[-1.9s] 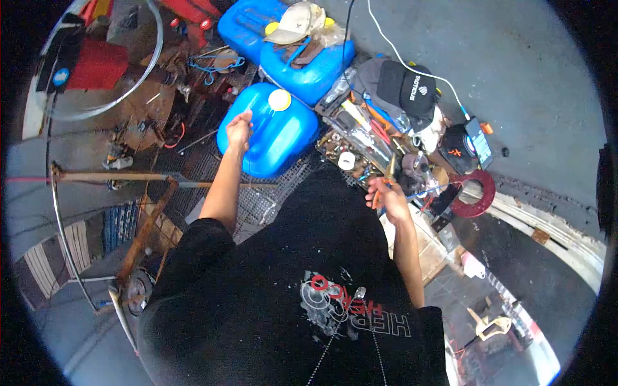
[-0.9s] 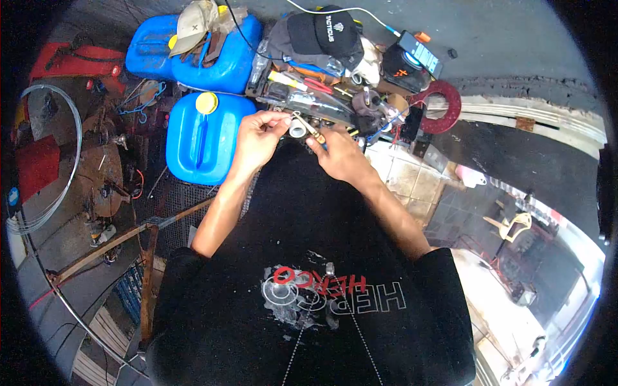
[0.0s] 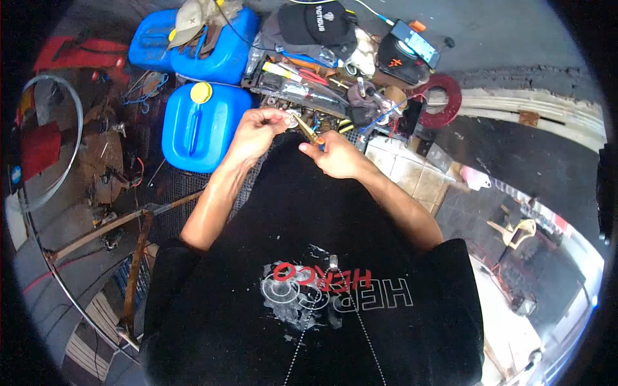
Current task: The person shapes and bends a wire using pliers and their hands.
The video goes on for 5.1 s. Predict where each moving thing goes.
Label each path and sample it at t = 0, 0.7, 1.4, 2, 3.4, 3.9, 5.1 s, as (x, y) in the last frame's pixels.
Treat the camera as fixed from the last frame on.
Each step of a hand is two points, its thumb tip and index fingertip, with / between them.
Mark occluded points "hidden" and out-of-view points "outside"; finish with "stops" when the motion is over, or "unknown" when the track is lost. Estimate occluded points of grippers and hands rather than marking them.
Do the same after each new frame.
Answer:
long-nose pliers with orange and blue handles: (314, 138) (324, 140) (324, 141) (361, 169) (386, 150) (343, 125) (365, 127)
thin metal wire piece: (259, 133) (194, 145) (191, 142) (194, 137) stops
thin metal wire piece: hidden hidden hidden (324, 95) (329, 92) (294, 109) (292, 121)
left hand: (289, 123)/(292, 121) (167, 125)/(168, 126) (174, 118)/(165, 124) (317, 94)/(320, 89) (334, 96)/(349, 85) (311, 110)/(325, 91) (348, 99)/(347, 95)
right hand: (302, 148)/(317, 158) (317, 146)/(326, 139) (316, 143)/(326, 146) (357, 170)/(358, 174) (381, 151)/(383, 150) (339, 133)/(348, 128) (361, 134)/(369, 130)

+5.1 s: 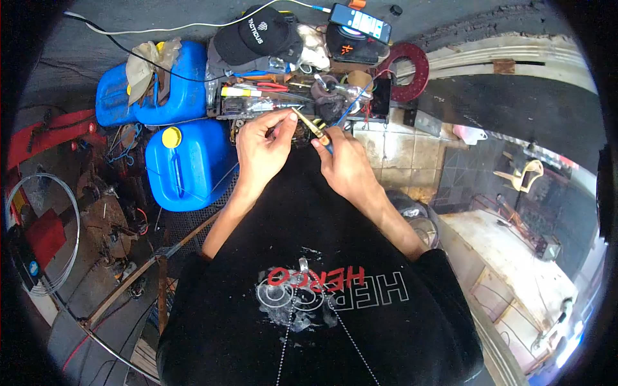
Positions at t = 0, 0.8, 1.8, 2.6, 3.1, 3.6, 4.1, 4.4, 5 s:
long-nose pliers with orange and blue handles: (322, 136) (314, 155) (310, 164) (316, 138) (315, 143) (311, 151) (310, 156) (310, 156) (316, 163)
thin metal wire piece: (246, 156) (242, 173) (251, 162) (252, 159) (245, 162) (240, 166) (242, 161) (244, 154) (246, 152)
left hand: (293, 116)/(292, 111) (289, 134)/(289, 136) (288, 135)/(285, 141) (284, 133)/(283, 120) (280, 132)/(280, 126) (279, 131)/(278, 133) (285, 132)/(282, 133) (286, 132)/(283, 129) (291, 141)/(282, 138)
right hand: (319, 144)/(326, 136) (302, 179)/(319, 175) (309, 215)/(317, 195) (314, 146)/(314, 132) (307, 146)/(314, 137) (296, 176)/(315, 166) (302, 200)/(320, 184) (305, 200)/(322, 183) (321, 223)/(328, 199)

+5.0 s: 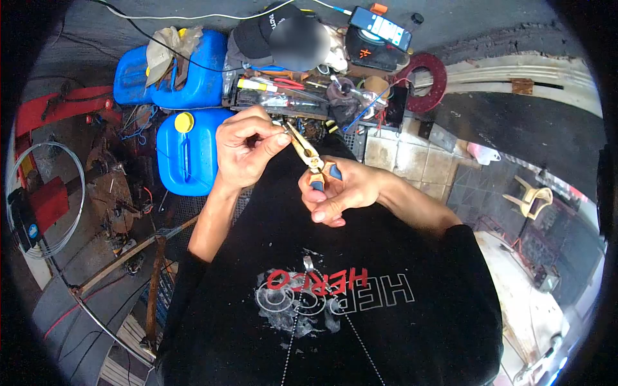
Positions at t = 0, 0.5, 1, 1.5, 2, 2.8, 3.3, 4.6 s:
long-nose pliers with orange and blue handles: (315, 163) (324, 143) (320, 141) (316, 134) (313, 136) (312, 127) (304, 120) (304, 122)
thin metal wire piece: (246, 145) (245, 142) (233, 151) (229, 152) (228, 152) (242, 152) (253, 141) (265, 134)
left hand: (291, 138)/(283, 134) (285, 130)/(285, 116) (282, 132)/(280, 122) (276, 132)/(272, 121) (276, 134)/(272, 123) (281, 117)/(281, 117) (283, 110)/(287, 123) (292, 120)/(292, 124)
right hand: (312, 224)/(323, 201) (321, 180)/(323, 173) (306, 149)/(304, 135) (308, 137)/(310, 122) (303, 139)/(304, 122) (301, 128)/(315, 128) (314, 131)/(316, 125) (314, 130)/(322, 128)

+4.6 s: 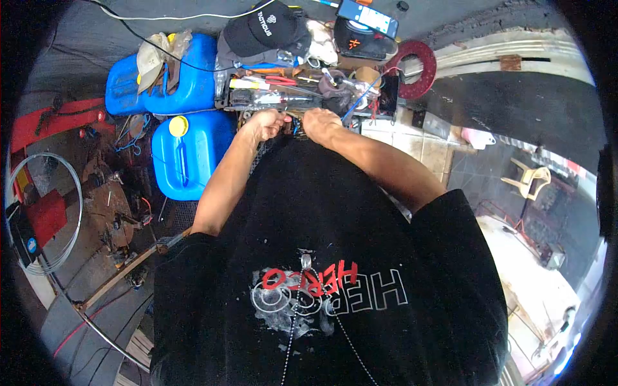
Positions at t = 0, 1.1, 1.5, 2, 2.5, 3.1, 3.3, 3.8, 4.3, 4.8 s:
long-nose pliers with orange and blue handles: (299, 115) (308, 111) (311, 113) (309, 112) (304, 109) (291, 111) (286, 115) (257, 142) (248, 148) (271, 140)
thin metal wire piece: (261, 130) (219, 141) (217, 148) (224, 148) (239, 144) (227, 155) (190, 151) (161, 189) (168, 186) (171, 181)
left hand: (288, 114)/(288, 118) (271, 107)/(273, 101) (272, 109)/(274, 101) (278, 105)/(275, 100) (279, 104)/(278, 99) (266, 112)/(269, 106) (233, 121)/(236, 116) (170, 160)/(172, 156) (157, 167)/(160, 168) (161, 165)/(157, 170)
right hand: (310, 122)/(317, 120) (301, 120)/(307, 111) (296, 120)/(305, 115) (295, 112)/(304, 112) (297, 111)/(304, 110) (277, 113)/(281, 107) (278, 123)/(280, 111) (251, 150)/(253, 145) (240, 155)/(248, 148) (263, 146)/(264, 134)

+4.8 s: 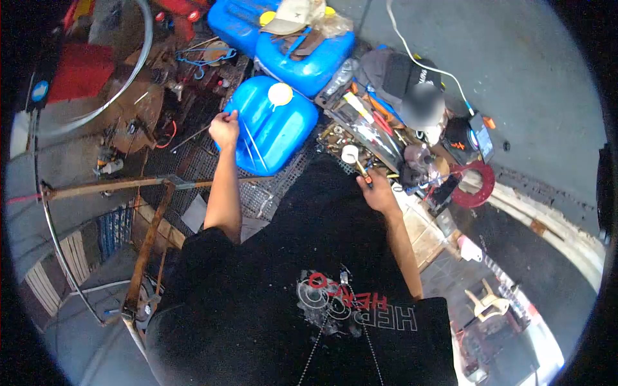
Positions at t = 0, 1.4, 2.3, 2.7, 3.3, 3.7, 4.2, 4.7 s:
long-nose pliers with orange and blue handles: (367, 178) (402, 241) (433, 202) (434, 206) (422, 212) (420, 220) (433, 225) (438, 214)
thin metal wire piece: (244, 140) hidden (272, 152) stops
thin metal wire piece: hidden (405, 137) (403, 177) (382, 185) (387, 191) (402, 196) (424, 199) (418, 190)
left hand: (235, 113)/(226, 115) (401, 136)/(402, 136) (415, 182)/(432, 176) (428, 181)/(431, 174) (429, 187)/(425, 187) (434, 195)/(426, 197) (448, 203)/(438, 203) (444, 196)/(442, 194)
right hand: (359, 178)/(364, 167) (398, 242)/(398, 245) (429, 208)/(435, 203) (430, 212)/(439, 205) (406, 221)/(415, 223) (402, 240)/(413, 240) (410, 259)/(423, 251) (429, 226)/(425, 215)

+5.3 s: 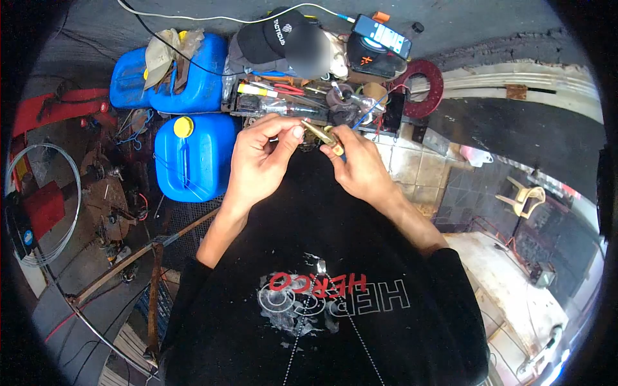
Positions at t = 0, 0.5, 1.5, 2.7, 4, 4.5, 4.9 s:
long-nose pliers with orange and blue handles: (331, 144) (326, 155) (334, 167) (351, 182) (322, 135) stops
thin metal wire piece: (255, 156) (252, 166) (263, 165) (273, 160) (239, 149) (241, 150) (246, 148)
left hand: (301, 129)/(304, 125) (295, 131)/(294, 134) (308, 142)/(308, 143) (323, 171)/(310, 161) (284, 133)/(282, 123) (287, 131)/(285, 120) (292, 129)/(289, 118)
right hand: (325, 147)/(332, 135) (309, 168)/(323, 167) (323, 202)/(338, 193) (358, 242)/(369, 216) (317, 138)/(319, 126) (317, 138)/(319, 125) (322, 139)/(323, 127)

